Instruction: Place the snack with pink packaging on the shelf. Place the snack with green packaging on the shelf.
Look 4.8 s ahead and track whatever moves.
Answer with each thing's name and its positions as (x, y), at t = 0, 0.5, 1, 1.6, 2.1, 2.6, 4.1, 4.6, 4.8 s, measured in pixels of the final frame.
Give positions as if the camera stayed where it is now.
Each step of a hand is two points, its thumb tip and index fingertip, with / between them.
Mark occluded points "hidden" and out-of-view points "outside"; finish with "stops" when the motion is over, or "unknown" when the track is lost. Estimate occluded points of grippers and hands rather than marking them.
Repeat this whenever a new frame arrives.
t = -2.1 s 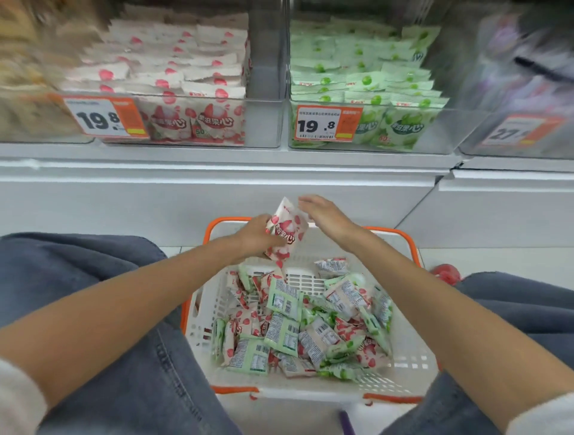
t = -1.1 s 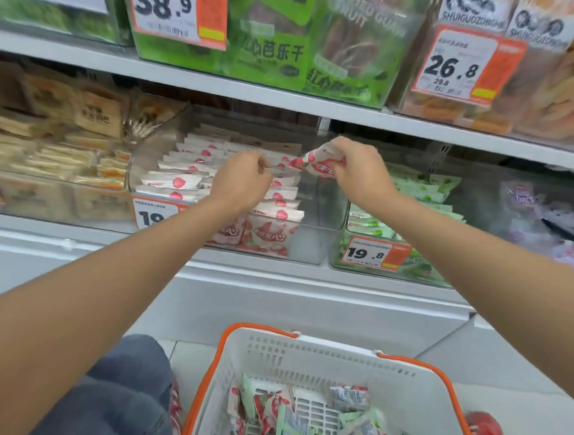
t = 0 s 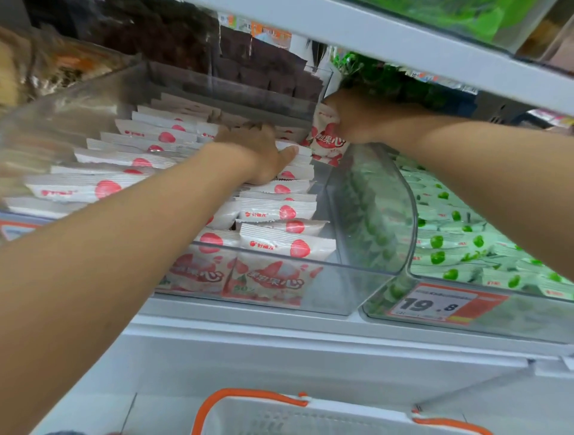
pink snack packet: (326, 136) (324, 158) (323, 164) (321, 165) (310, 153) stops
green snack packet: outside outside outside outside outside outside (352, 395) (494, 339) outside
left hand: (295, 148)/(268, 127) (295, 149)/(268, 128) (293, 145)/(266, 127) (295, 146)/(269, 127) (287, 151)/(279, 156) outside outside (553, 421)/(516, 388) outside
right hand: (333, 128)/(335, 127) (315, 158)/(323, 147) (315, 151)/(320, 150) (330, 142)/(329, 138) (329, 167)/(319, 168) (375, 431)/outside (400, 430)/(374, 419) outside outside

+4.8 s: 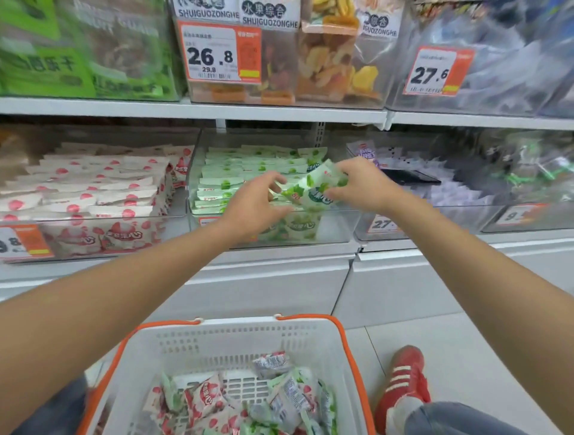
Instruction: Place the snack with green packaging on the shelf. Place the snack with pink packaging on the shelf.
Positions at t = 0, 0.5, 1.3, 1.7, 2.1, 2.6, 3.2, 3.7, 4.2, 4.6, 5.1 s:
green snack packet: (313, 187) (324, 148) (317, 153) (316, 155) (315, 164) (316, 169) (316, 169) (314, 164) stops
pink snack packet: (289, 399) (289, 399) (289, 399) (289, 399) (289, 399) (289, 399) (289, 399) (289, 399) (289, 399) (286, 399) (243, 352)
left hand: (291, 207)/(287, 188) (298, 164)/(291, 152) (296, 165)/(291, 158) (297, 166)/(285, 159) (297, 165)/(284, 157) (296, 166)/(284, 158) (296, 166)/(285, 158) (296, 166)/(286, 159) (245, 295)/(242, 296) (211, 361)/(207, 372) (229, 373)/(236, 334)
right hand: (324, 194)/(334, 192) (339, 152)/(336, 146) (336, 147)/(320, 136) (336, 145)/(314, 134) (329, 152)/(311, 146) (318, 164)/(319, 163) (313, 162)/(317, 158) (308, 160)/(313, 168) (285, 274)/(283, 277) (300, 396)/(299, 396) (262, 342)/(261, 337)

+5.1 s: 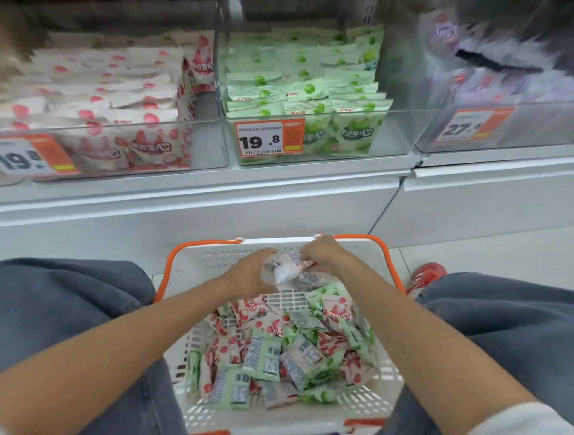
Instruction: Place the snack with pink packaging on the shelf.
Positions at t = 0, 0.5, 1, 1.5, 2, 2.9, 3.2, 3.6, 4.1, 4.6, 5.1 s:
pink snack packet: (285, 270) (236, 217) (185, 182) (166, 141) (158, 37) (195, 62) (203, 68) (208, 70) (200, 74) stops
left hand: (274, 288)/(276, 253) (245, 229)/(240, 220) (194, 190)/(189, 176) (185, 169)/(179, 158) (143, 55)/(135, 37) (156, 60)/(151, 59) (156, 60)/(151, 58) (157, 60)/(153, 56) (144, 65)/(144, 76) (204, 274)/(199, 272) (212, 304)/(208, 311)
right hand: (303, 261)/(302, 256) (242, 204)/(250, 198) (215, 200)/(215, 181) (186, 150)/(183, 135) (193, 46)/(182, 36) (207, 53)/(199, 53) (205, 60)/(203, 52) (206, 45)/(203, 39) (190, 68)/(188, 68) (284, 271)/(277, 274) (260, 303)/(271, 301)

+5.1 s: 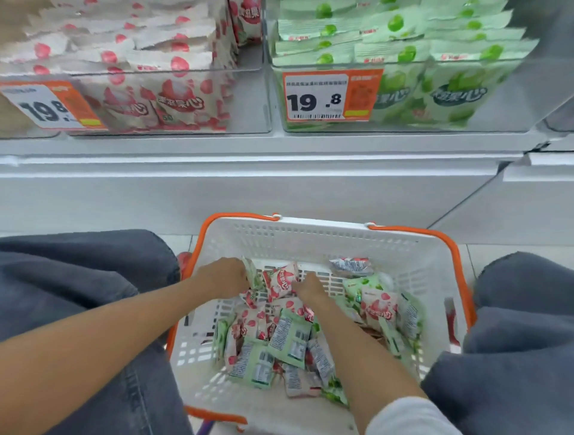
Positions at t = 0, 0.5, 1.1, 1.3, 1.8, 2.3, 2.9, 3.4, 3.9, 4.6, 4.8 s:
pink snack packet: (282, 282) (273, 280) (283, 229) (280, 176) outside (250, 1) (243, 11) (245, 18) stops
pink snack packet: (292, 307) (292, 307) (292, 307) (292, 307) (292, 307) (292, 307) (292, 307) (292, 307) (300, 308) (287, 254) (267, 211)
green snack packet: (252, 274) (264, 268) stops
left hand: (243, 281)/(238, 288) (251, 277)/(245, 281) (290, 261)/(289, 236) (290, 209)/(284, 187) (201, 4)/outside (205, 14)/outside (203, 14)/outside (236, 181)/(230, 184) (246, 282)/(238, 288) (275, 266)/(268, 233) (280, 232)/(275, 216)
right hand: (293, 284)/(305, 282) (271, 279)/(287, 274) (292, 239)/(289, 228) (282, 188)/(281, 174) outside outside outside (280, 176)/(269, 177) (313, 298)/(309, 290) (304, 239)/(298, 242) (280, 191)/(278, 188)

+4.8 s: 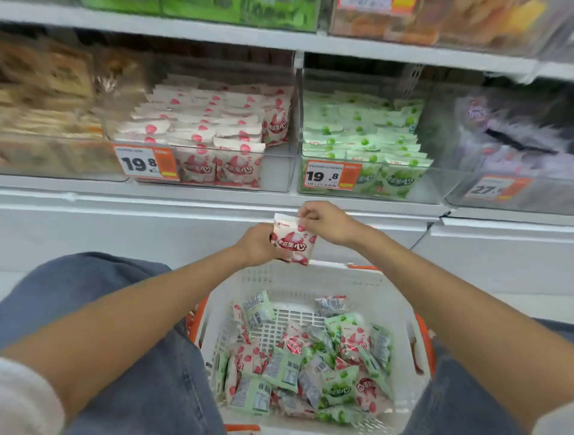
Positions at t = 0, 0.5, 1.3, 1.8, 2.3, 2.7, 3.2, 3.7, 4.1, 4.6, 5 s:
pink snack packet: (292, 239) (273, 92) (272, 117) (274, 126) stops
pink snack packet: (294, 342) (294, 342) (294, 342) (294, 342) (294, 342) (294, 342) (292, 342) (285, 276) (287, 182) (273, 101) (275, 104)
left hand: (294, 259)/(289, 248) (248, 111)/(237, 103) (252, 120)/(242, 112) (253, 120)/(242, 110) (245, 116)/(245, 120) (258, 275)/(253, 282) (251, 313)/(244, 319) (288, 304)/(287, 286) (289, 209)/(280, 191) (251, 130)/(239, 120) (250, 131)/(240, 126)
right hand: (298, 228)/(297, 226) (289, 96)/(289, 97) (284, 105)/(276, 106) (279, 112)/(276, 105) (280, 121)/(275, 125) (320, 284)/(313, 287) (296, 335)/(298, 332) (289, 265)/(293, 270) (293, 186)/(305, 179) (294, 90)/(287, 94) (288, 95)/(287, 96)

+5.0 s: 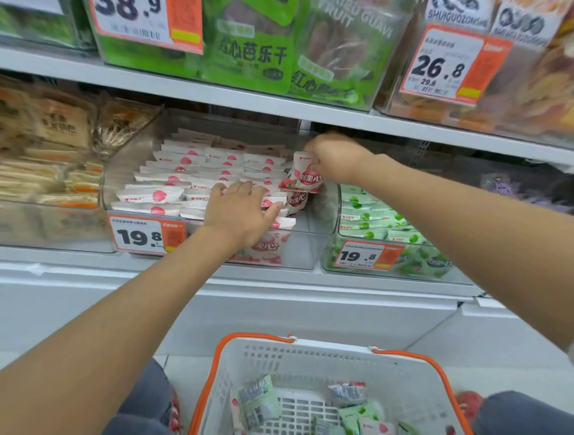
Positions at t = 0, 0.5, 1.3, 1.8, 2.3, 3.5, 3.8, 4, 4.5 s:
pink snack packet: (304, 173) (301, 185) (299, 202) (301, 201) (301, 201) (301, 201) (301, 201) hidden hidden
pink snack packet: (236, 410) (236, 410) (236, 410) (236, 410) (236, 410) (307, 295) (302, 254) (305, 227) (306, 182)
left hand: (277, 202)/(261, 192) (276, 203)/(259, 191) (276, 202)/(261, 191) (272, 201)/(263, 192) (267, 395)/(261, 393) (317, 285)/(316, 291) (311, 235)/(295, 262) (303, 198)/(291, 233) (264, 187)/(261, 194)
right hand: (318, 165)/(318, 166) (315, 178)/(297, 171) (299, 191)/(305, 186) (308, 185)/(303, 188) (339, 398)/(336, 410) (325, 306)/(338, 301) (314, 262)/(307, 241) (311, 232)/(310, 224) (327, 173)/(320, 175)

